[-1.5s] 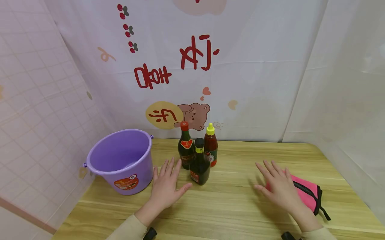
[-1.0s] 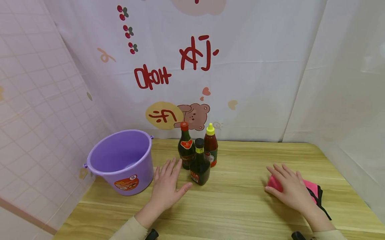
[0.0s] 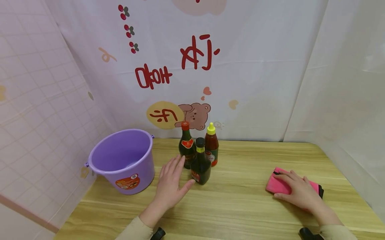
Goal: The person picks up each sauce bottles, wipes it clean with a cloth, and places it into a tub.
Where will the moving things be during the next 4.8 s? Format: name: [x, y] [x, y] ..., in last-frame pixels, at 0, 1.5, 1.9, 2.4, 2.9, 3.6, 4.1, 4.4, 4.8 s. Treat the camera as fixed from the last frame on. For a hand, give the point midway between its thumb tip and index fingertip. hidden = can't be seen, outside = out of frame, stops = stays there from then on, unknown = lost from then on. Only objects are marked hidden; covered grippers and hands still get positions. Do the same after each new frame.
pink cloth with black trim: [282, 186] [288, 192] [288, 192] [288, 191] [283, 190] [274, 186] [264, 181] [260, 178] [254, 178]
dark sauce bottle with black cap: [201, 165] [201, 165] [202, 166] [202, 166] [202, 166] [206, 170] [212, 174] [215, 175] [217, 176]
left hand: [189, 168] [199, 149] [201, 145] [202, 143] [202, 143] [207, 146] [216, 152] [219, 154] [221, 156]
right hand: [275, 187] [281, 183] [283, 182] [282, 180] [277, 175] [269, 171] [259, 166] [255, 165] [250, 163]

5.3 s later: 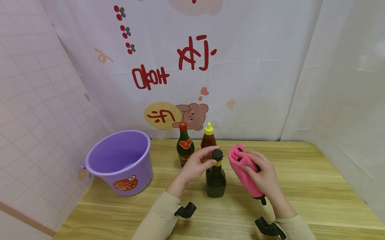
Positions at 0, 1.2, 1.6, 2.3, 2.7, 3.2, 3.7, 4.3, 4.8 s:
pink cloth with black trim: [244, 174] [235, 173] [234, 178] [238, 188] [240, 195] [240, 199] [246, 181] [238, 172] [235, 176]
right hand: [242, 162] [231, 163] [230, 170] [233, 181] [234, 189] [231, 195] [241, 176] [234, 163] [230, 168]

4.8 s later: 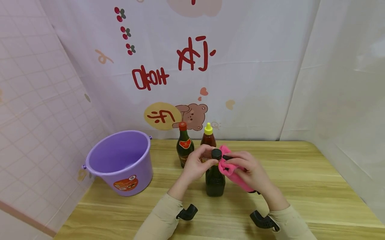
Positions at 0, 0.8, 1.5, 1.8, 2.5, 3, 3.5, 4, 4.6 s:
pink cloth with black trim: [235, 175] [237, 185] [239, 189] [240, 192] [240, 198] [246, 199] [256, 195] [255, 191] [247, 178]
left hand: [218, 157] [218, 157] [218, 157] [218, 156] [217, 156] [217, 155] [220, 156] [219, 154] [218, 148]
right hand: [229, 167] [230, 178] [234, 182] [235, 186] [230, 195] [238, 195] [247, 189] [248, 185] [242, 170]

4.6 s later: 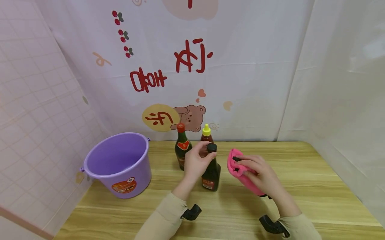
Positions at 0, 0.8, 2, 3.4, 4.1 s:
pink cloth with black trim: [245, 178] [234, 169] [232, 184] [235, 194] [240, 186]
right hand: [240, 170] [229, 160] [226, 176] [227, 189] [234, 181]

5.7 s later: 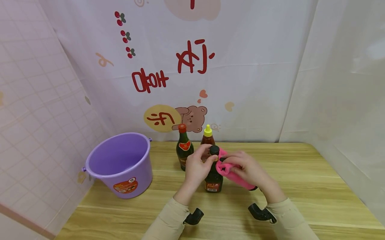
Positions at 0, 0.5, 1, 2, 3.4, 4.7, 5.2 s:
pink cloth with black trim: [233, 176] [235, 182] [237, 184] [239, 192] [242, 180] [242, 172] [235, 169]
right hand: [226, 169] [227, 175] [229, 178] [231, 186] [235, 173] [237, 164] [230, 160]

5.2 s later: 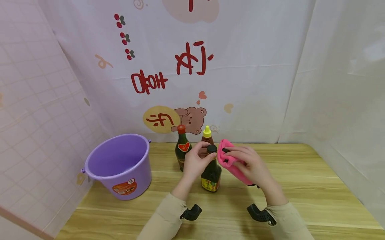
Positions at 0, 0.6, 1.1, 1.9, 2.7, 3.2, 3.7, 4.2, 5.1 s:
pink cloth with black trim: [234, 169] [230, 171] [230, 182] [233, 191] [241, 186] [231, 173] [232, 184] [236, 190] [239, 195]
right hand: [229, 161] [225, 162] [224, 174] [226, 184] [233, 179] [226, 165] [226, 175] [228, 183] [230, 189]

